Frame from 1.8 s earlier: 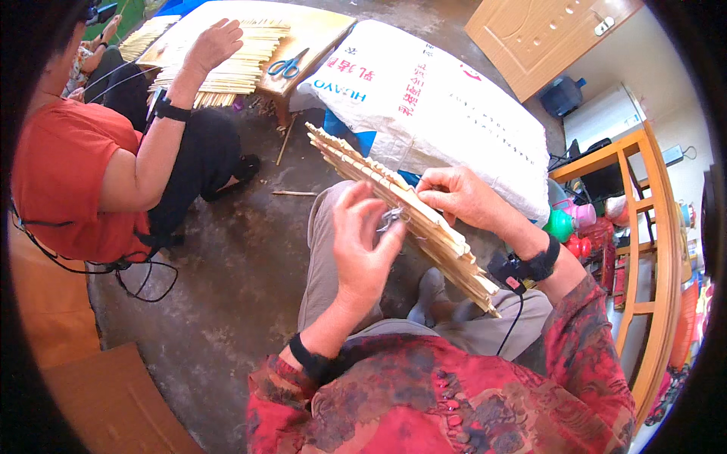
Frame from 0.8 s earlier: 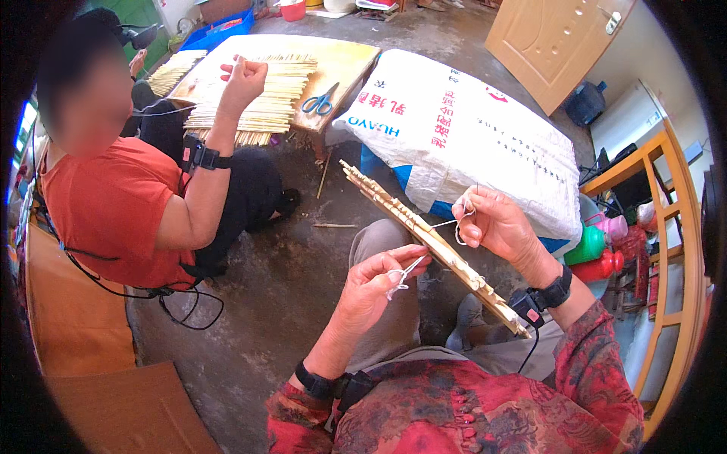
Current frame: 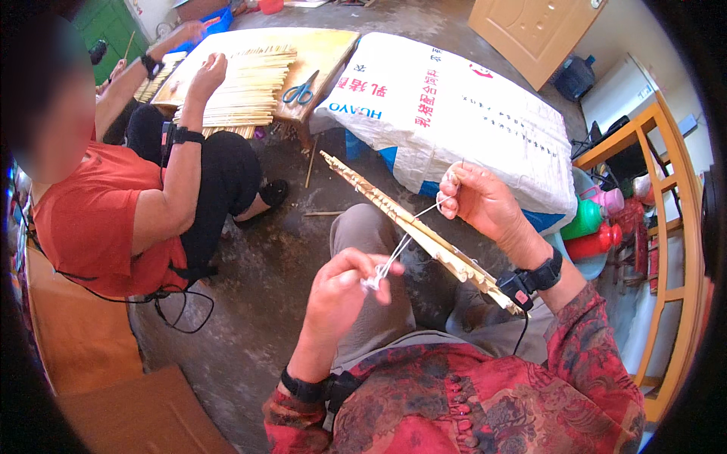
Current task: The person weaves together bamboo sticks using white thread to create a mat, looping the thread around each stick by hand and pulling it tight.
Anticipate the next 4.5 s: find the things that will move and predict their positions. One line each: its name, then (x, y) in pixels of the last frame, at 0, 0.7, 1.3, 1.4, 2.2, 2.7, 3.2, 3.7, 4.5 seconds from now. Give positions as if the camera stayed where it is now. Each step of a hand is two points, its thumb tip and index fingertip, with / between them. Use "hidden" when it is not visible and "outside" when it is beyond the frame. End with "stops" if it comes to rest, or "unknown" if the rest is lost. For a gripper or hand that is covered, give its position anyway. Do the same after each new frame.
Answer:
bamboo stick mat: (420, 233) (420, 235) (417, 245) (416, 243) (405, 247) (406, 254) (385, 246) (389, 247) (395, 249)
white thread: (403, 241) (411, 205) (452, 161) (453, 163) (469, 171) (425, 226) (376, 258) (395, 230) (396, 230)
left hand: (355, 276)/(372, 276) (328, 243)/(354, 261) (355, 217)/(353, 244) (361, 213)/(365, 235) (349, 224)/(357, 229) (357, 252)/(351, 268) (331, 269)/(334, 245) (354, 273)/(367, 260) (346, 279)/(367, 263)
right hand: (462, 165)/(458, 181) (506, 139)/(499, 151) (568, 80)/(561, 85) (570, 84)/(562, 86) (606, 90)/(603, 91) (460, 182)/(453, 178) (390, 261)/(387, 260) (407, 216)/(401, 241) (414, 196)/(403, 220)

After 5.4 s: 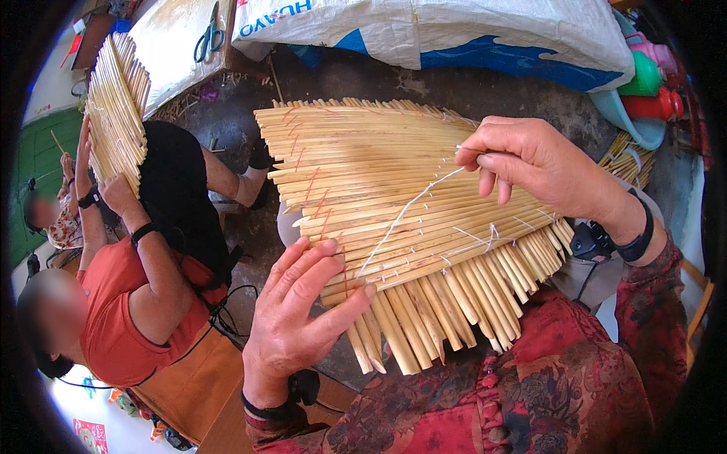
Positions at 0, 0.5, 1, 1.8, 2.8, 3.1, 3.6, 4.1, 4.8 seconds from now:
bamboo stick mat: (398, 221) (391, 219) (380, 216) (374, 206) (364, 206) (365, 222) (377, 227) (376, 218) (380, 232)
white thread: (407, 207) (420, 193) (414, 193) (407, 188) (403, 174) (385, 184) (387, 231) (388, 208) (394, 201)
left hand: (342, 299)/(353, 291) (344, 295)/(350, 288) (351, 290)/(339, 287) (355, 284)/(337, 276) (352, 289)/(344, 280) (362, 282)/(347, 269) (365, 270)/(346, 253) (353, 263)/(346, 247) (371, 255)/(358, 235)
right hand: (484, 164)/(466, 166) (425, 264)/(421, 255) (409, 285)/(406, 276) (403, 273)/(401, 267) (398, 277)/(391, 271) (401, 267)/(391, 263) (428, 241)/(408, 242) (430, 255)/(417, 250) (452, 230)/(423, 232)

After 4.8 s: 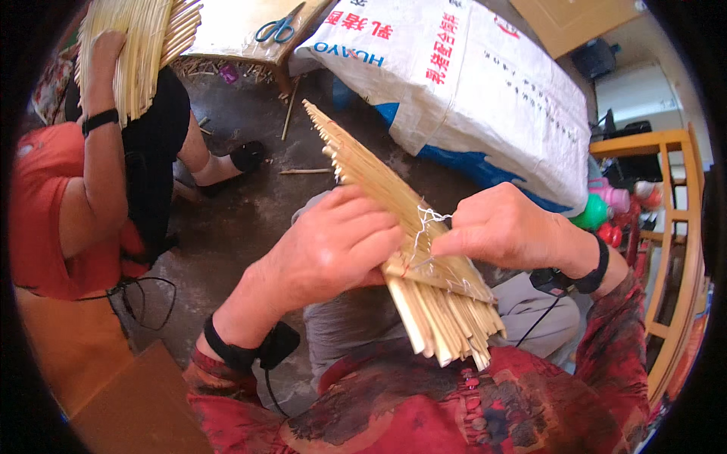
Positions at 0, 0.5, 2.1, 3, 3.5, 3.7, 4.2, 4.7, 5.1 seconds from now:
bamboo stick mat: (411, 241) (441, 218) (432, 226) (468, 176) (471, 178) (466, 182) (491, 182) (516, 166) (512, 164)
white thread: (426, 221) (491, 186) (473, 194) hidden hidden hidden hidden hidden hidden
left hand: (386, 262)/(396, 235) (441, 193)/(463, 156) (429, 223)/(442, 184) (470, 130)/(492, 98) (482, 145)/(490, 110) (485, 152)/(489, 119) (519, 146)/(526, 115) (546, 118)/(549, 103) (540, 130)/(540, 104)
right hand: (463, 254)/(444, 250) (510, 190)/(501, 184) (493, 217)/(476, 212) (520, 141)/(515, 150) (518, 144)/(509, 149) (521, 159)/(511, 153) (541, 159)/(535, 157) (564, 147)/(559, 136) (557, 129)/(547, 132)

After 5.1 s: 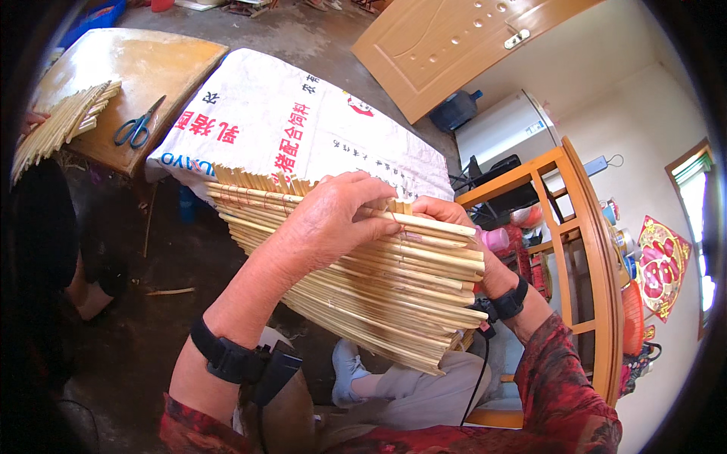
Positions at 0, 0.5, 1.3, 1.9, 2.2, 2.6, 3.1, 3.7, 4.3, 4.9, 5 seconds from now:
bamboo stick mat: (366, 272) (415, 306) (534, 378) (523, 382) (523, 386) (518, 392) (448, 417) (403, 411) (405, 341) (402, 333) (409, 320)
white thread: hidden hidden hidden hidden hidden hidden hidden hidden hidden (463, 297) (504, 303)
left hand: (391, 230)/(389, 200) (432, 243)/(430, 211) (577, 320)/(580, 294) (556, 318)/(567, 291) (550, 318)/(564, 292) (545, 318)/(548, 283) (451, 382)/(467, 348) (406, 379)/(408, 347) (420, 285)/(427, 269) (418, 253)/(410, 236) (412, 262)/(403, 246)
right hand: (412, 219)/(401, 225) (453, 260)/(440, 239) (572, 341)/(571, 327) (563, 335)/(559, 318) (560, 341)/(556, 323) (551, 337)/(544, 315) (483, 367)/(471, 356) (465, 349)/(453, 317) (445, 305)/(454, 294) (508, 351)/(509, 346) (555, 303)/(547, 306)

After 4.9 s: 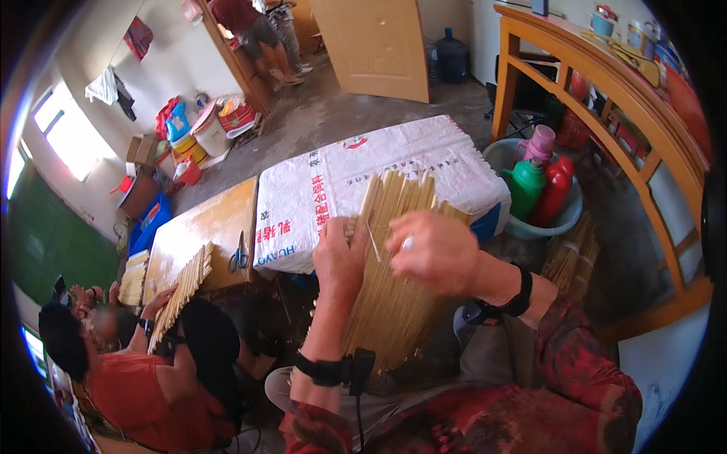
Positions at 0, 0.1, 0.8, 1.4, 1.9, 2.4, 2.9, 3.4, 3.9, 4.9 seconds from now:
bamboo stick mat: (389, 284) (397, 273) (434, 312) (433, 327) (450, 321) (464, 326) (467, 322) (478, 317) stops
white thread: (374, 244) (411, 230) (480, 311) (485, 309) (514, 279) (506, 286) (503, 289) (509, 300) (532, 302) (510, 310)
left hand: (365, 230)/(352, 225) (372, 237)/(358, 231) (456, 303)/(450, 295) (485, 333)/(485, 318) (490, 337)/(492, 318) (513, 313)/(509, 308) (506, 299)/(507, 299) (500, 284)/(508, 280) (500, 281)/(509, 274) (498, 302)/(498, 308)
right hand: (402, 268)/(403, 264) (457, 201)/(448, 210) (550, 322)/(552, 313) (494, 307)/(502, 301) (526, 247)/(519, 253) (510, 252)/(507, 263) (520, 299)/(526, 295) (538, 317)/(539, 306) (548, 306)/(539, 316) (562, 299)/(554, 310)

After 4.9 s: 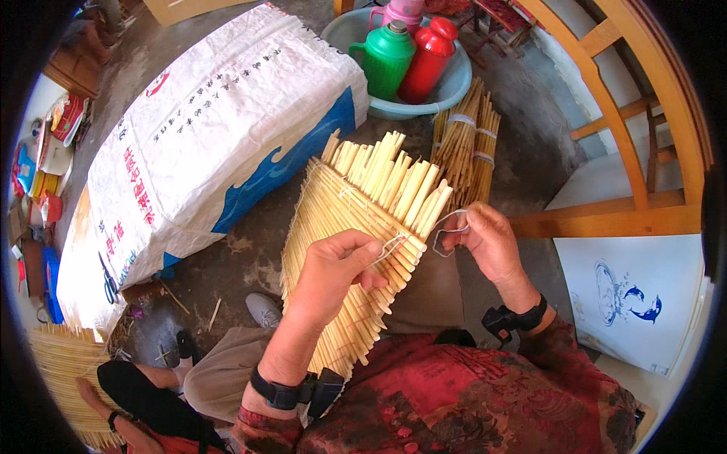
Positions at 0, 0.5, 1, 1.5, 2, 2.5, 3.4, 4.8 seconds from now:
bamboo stick mat: (354, 244) (357, 238) (363, 239) (358, 227) (358, 227) (358, 227) (365, 224) (355, 218)
white thread: (395, 244) (383, 245) (353, 232) (383, 226) (431, 222) (382, 221) (446, 225) (364, 213)
left hand: (372, 243)/(376, 250) (352, 263)/(364, 270) (278, 229)/(296, 239) (326, 217)/(341, 219) (337, 213)/(350, 198) (333, 220)/(334, 201) (321, 219)/(330, 188) (328, 215)/(329, 183)
right hand: (473, 212)/(463, 227) (429, 193)/(428, 219) (420, 202)/(415, 207) (451, 236)/(451, 241) (501, 213)/(503, 214) (447, 226)/(439, 204) (509, 226)/(506, 230) (413, 219)/(408, 217)

